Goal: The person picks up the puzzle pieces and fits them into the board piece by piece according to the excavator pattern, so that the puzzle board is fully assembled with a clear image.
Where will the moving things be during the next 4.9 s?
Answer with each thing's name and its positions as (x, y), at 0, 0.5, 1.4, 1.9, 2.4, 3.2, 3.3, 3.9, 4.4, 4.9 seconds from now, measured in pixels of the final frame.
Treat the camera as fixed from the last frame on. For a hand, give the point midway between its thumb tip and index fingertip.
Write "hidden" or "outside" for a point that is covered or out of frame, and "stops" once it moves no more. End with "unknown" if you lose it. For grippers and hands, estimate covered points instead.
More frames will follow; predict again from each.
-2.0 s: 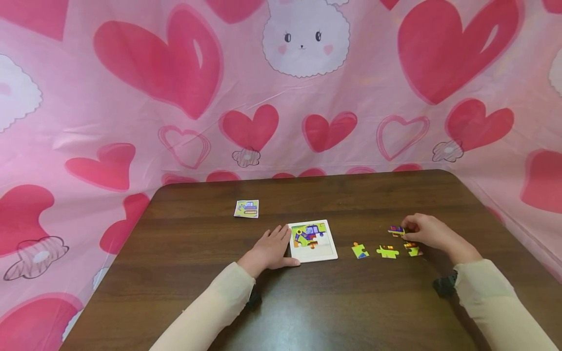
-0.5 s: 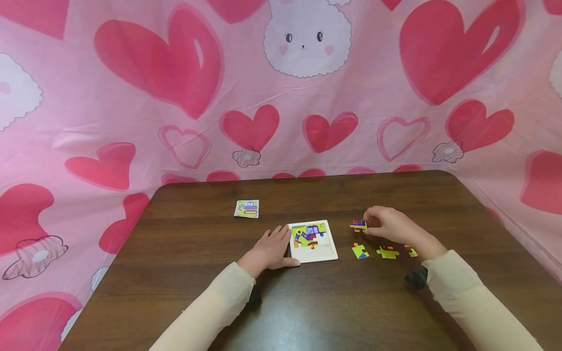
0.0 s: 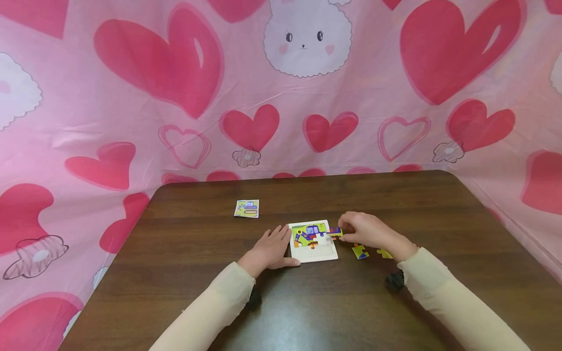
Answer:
purple and red puzzle piece: (335, 233) (323, 237) stops
green puzzle piece with blue patch: (360, 252) (360, 252) (360, 252) (360, 252) (360, 252) (360, 251) (360, 251) (360, 252) (347, 245) (318, 249)
right hand: (342, 238) (330, 243) (325, 249) (329, 247) (347, 250) (368, 256) (368, 256) (367, 256) (353, 249) (325, 251)

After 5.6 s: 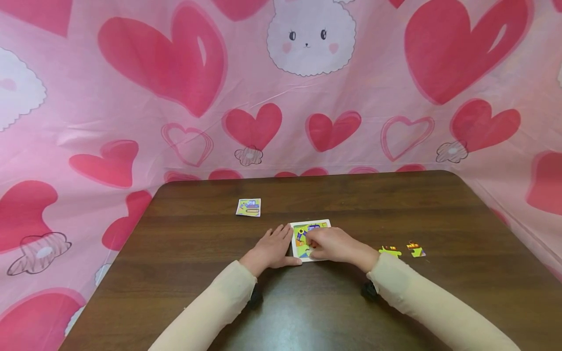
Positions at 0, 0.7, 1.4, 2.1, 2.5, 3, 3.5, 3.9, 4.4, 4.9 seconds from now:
green puzzle piece with side tab: (391, 251) (391, 251) (391, 251) (391, 251) (391, 251) (390, 252) (391, 253) (386, 248) (366, 240) (341, 237)
right hand: (311, 254) (306, 259) (314, 247) (353, 236) (376, 241) (392, 255) (398, 258) (393, 253) (373, 245) (346, 242)

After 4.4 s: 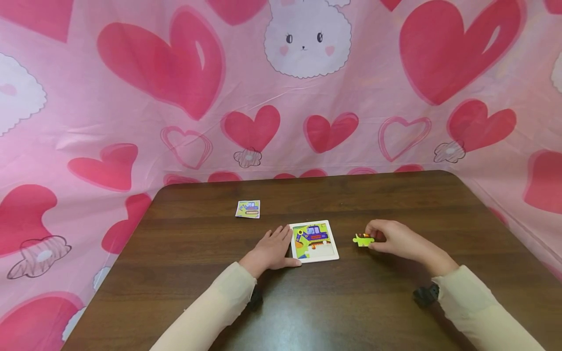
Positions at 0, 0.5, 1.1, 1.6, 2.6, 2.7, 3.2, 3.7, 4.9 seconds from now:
green puzzle piece with side tab: (364, 240) (339, 237) (317, 248) stops
right hand: (371, 245) (344, 242) (323, 252) (319, 258) (325, 250) (336, 245) (380, 237) (410, 247) (413, 249)

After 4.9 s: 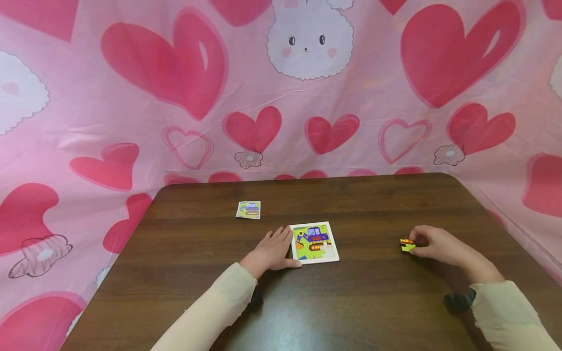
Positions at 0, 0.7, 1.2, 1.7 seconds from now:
green puzzle piece with orange track: (408, 246) (365, 237) (337, 245) (328, 250)
right hand: (413, 251) (370, 243) (341, 250) (329, 257)

